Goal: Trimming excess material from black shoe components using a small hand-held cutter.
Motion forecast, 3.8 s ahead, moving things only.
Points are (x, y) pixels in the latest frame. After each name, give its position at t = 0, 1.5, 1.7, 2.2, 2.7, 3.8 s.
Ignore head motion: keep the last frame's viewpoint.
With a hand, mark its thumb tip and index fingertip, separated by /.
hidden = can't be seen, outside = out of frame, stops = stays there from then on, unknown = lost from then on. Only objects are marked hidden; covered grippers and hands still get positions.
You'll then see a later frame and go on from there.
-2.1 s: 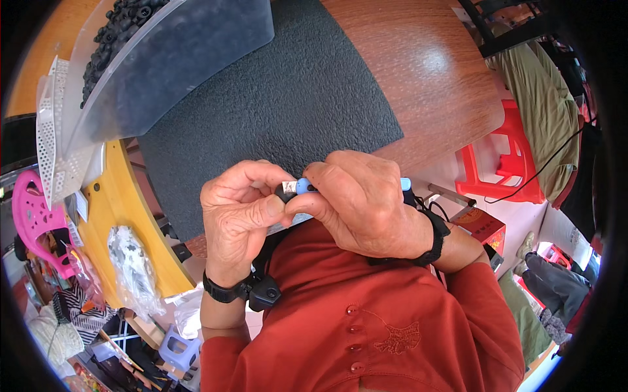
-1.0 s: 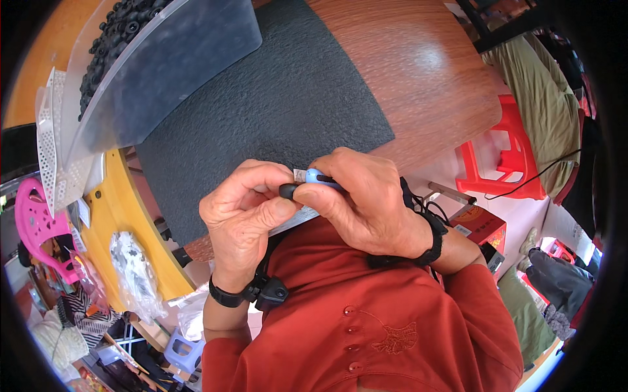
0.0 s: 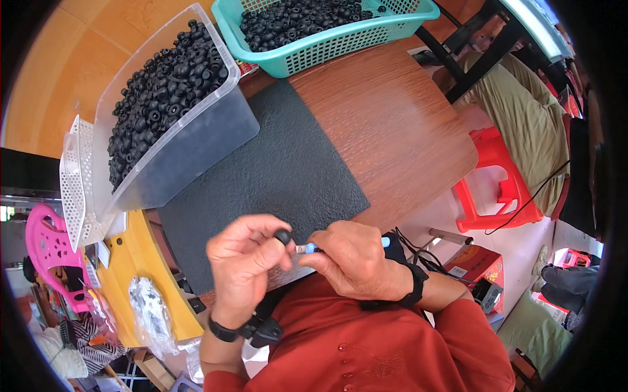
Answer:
small blue cutter: (311, 248) (323, 233) (324, 235) (316, 234) (292, 242) (292, 247)
round black shoe component: hidden hidden hidden (212, 221) (255, 246) (274, 251)
left hand: (282, 241)/(282, 225) (205, 84)/(195, 73) (169, 101)/(165, 85) (209, 235)/(204, 205) (253, 256)/(252, 232) (270, 259)/(274, 239)
right hand: (304, 261)/(316, 246) (314, 245)/(328, 234) (315, 246)/(327, 236) (306, 244)/(319, 235) (281, 258)/(293, 243) (284, 262)/(298, 247)

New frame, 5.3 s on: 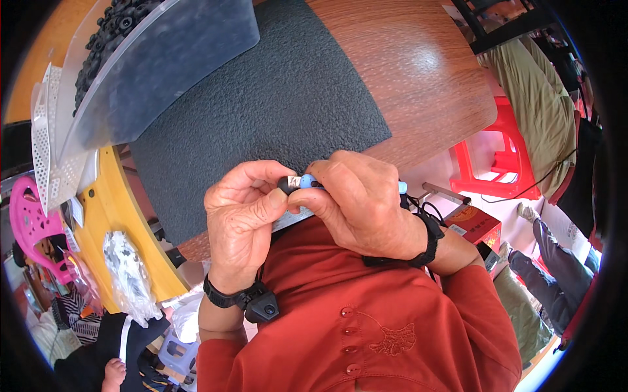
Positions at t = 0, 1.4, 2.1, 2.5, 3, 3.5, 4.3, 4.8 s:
small blue cutter: (309, 181) (334, 169) (330, 173) (330, 176) (318, 172) (302, 191) (302, 192) (302, 197)
round black shoe component: hidden hidden hidden (105, 31) (236, 182) (270, 200) (279, 199) (281, 202)
left hand: (284, 196)/(283, 168) (127, 34)/(133, 18) (150, 39)/(153, 19) (95, 37)/(102, 23) (243, 213)/(244, 160) (268, 212)/(268, 180) (275, 209)/(277, 180) (280, 213)/(283, 186)
right hand: (298, 199)/(318, 180) (323, 183)/(337, 173) (320, 186)/(335, 176) (320, 188)/(335, 180) (303, 188)/(321, 172) (290, 210)/(304, 187) (292, 214)/(307, 190) (294, 215)/(318, 203)

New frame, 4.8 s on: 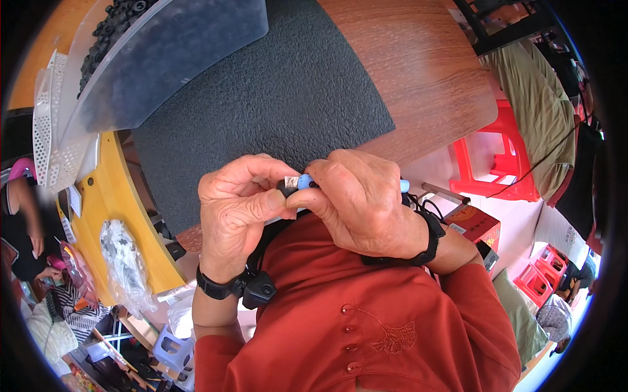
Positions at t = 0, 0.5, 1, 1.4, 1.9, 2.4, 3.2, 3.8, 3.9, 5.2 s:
small blue cutter: (306, 182) (313, 180) (314, 180) (315, 178) (326, 172) (342, 173) (331, 170) (330, 171) (332, 170) (306, 172)
round black shoe component: (285, 186) (288, 185) (291, 183) (293, 182) (287, 154) hidden hidden hidden hidden hidden
round black shoe component: hidden hidden hidden hidden hidden hidden hidden (108, 31) (115, 43) (277, 181)
left hand: (284, 197)/(287, 171) (288, 193)/(291, 168) (290, 194)/(291, 168) (293, 190)/(293, 165) (287, 160)/(286, 137) unknown
right hand: (297, 200)/(322, 189) (298, 200)/(319, 184) (297, 201)/(319, 176) (299, 195)/(321, 177) (310, 186)/(334, 174) (331, 185)/(346, 178) (319, 182)/(336, 172) (319, 185)/(337, 179) (320, 186)/(338, 179) (288, 197)/(306, 169)

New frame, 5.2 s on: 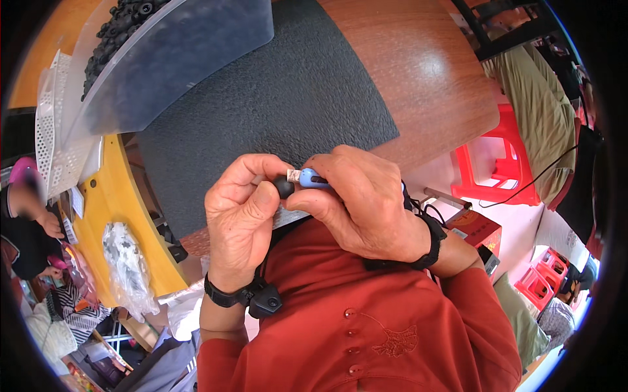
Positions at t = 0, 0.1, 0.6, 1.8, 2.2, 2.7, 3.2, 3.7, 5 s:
small blue cutter: (312, 178) (311, 178) (311, 181) (319, 181) (317, 177) (337, 182) (346, 176) (327, 178) (326, 167)
round black shoe component: (284, 187) (285, 187) (289, 186) (293, 187) (293, 179) (298, 8) hidden hidden hidden
right hand: (293, 203)/(312, 175) (292, 202)/(313, 175) (295, 200)/(316, 177) (295, 204)/(320, 175) (299, 195)/(322, 172) (324, 194)/(343, 181) (331, 190)/(347, 181) (315, 192)/(333, 180) (308, 183)/(326, 169)

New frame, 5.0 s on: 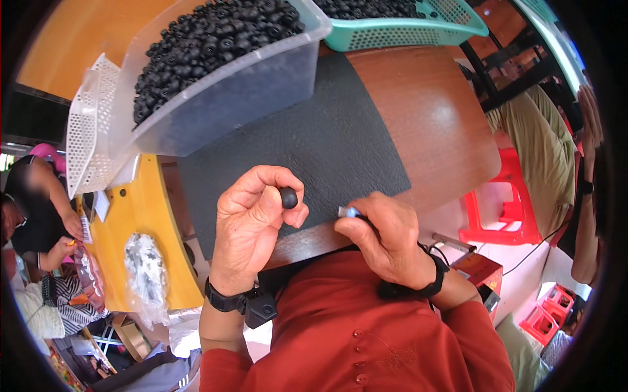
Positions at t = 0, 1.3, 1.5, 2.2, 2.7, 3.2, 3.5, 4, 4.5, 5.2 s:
small blue cutter: (352, 213) (343, 217) (344, 215) (343, 216) (349, 214) (347, 213) (348, 223) (366, 221) (354, 219) (348, 225)
round black shoe component: (287, 198) (324, 218) (325, 217) (325, 216) (327, 215) (330, 211) (329, 204) hidden hidden hidden
left hand: (268, 190)/(292, 181) (312, 212)/(327, 204) (310, 211)/(326, 202) (314, 209)/(329, 203) (314, 208)/(329, 200) (319, 207)/(332, 199) (318, 194)/(327, 188) outside (191, 63)/(192, 54) (212, 66)/(207, 50)
right hand: (337, 225)/(352, 214) (326, 230)/(346, 215) (327, 229)/(348, 215) (331, 228)/(348, 215) (330, 226)/(352, 214) (330, 224)/(354, 217) (336, 233)/(354, 222) (352, 233)/(367, 227) (343, 230)/(357, 222) (339, 236)/(353, 228)

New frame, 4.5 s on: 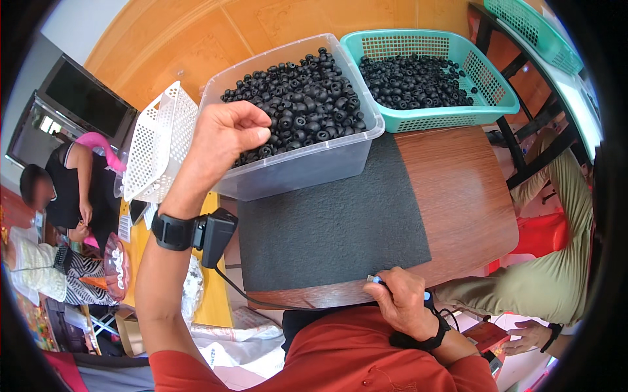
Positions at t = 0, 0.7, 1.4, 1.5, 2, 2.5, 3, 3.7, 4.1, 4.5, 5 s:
small blue cutter: (377, 279) (371, 284) (378, 280) (380, 277) (368, 282) (365, 283) (367, 283) (365, 283) (364, 284) (363, 286) (369, 283)
round black shoe component: hidden hidden (318, 255) (326, 265) (344, 285) (349, 284) stops
left hand: (266, 130)/(267, 122) (281, 133)/(279, 118) (323, 267)/(325, 239) (324, 273)/(331, 249) (345, 290)/(349, 268) (345, 287)/(347, 268) (346, 288)/(349, 268) stops
right hand: (366, 287)/(379, 282) (362, 292)/(375, 287) (364, 288)/(378, 279) (363, 286)/(378, 276) (350, 295)/(367, 278) stops

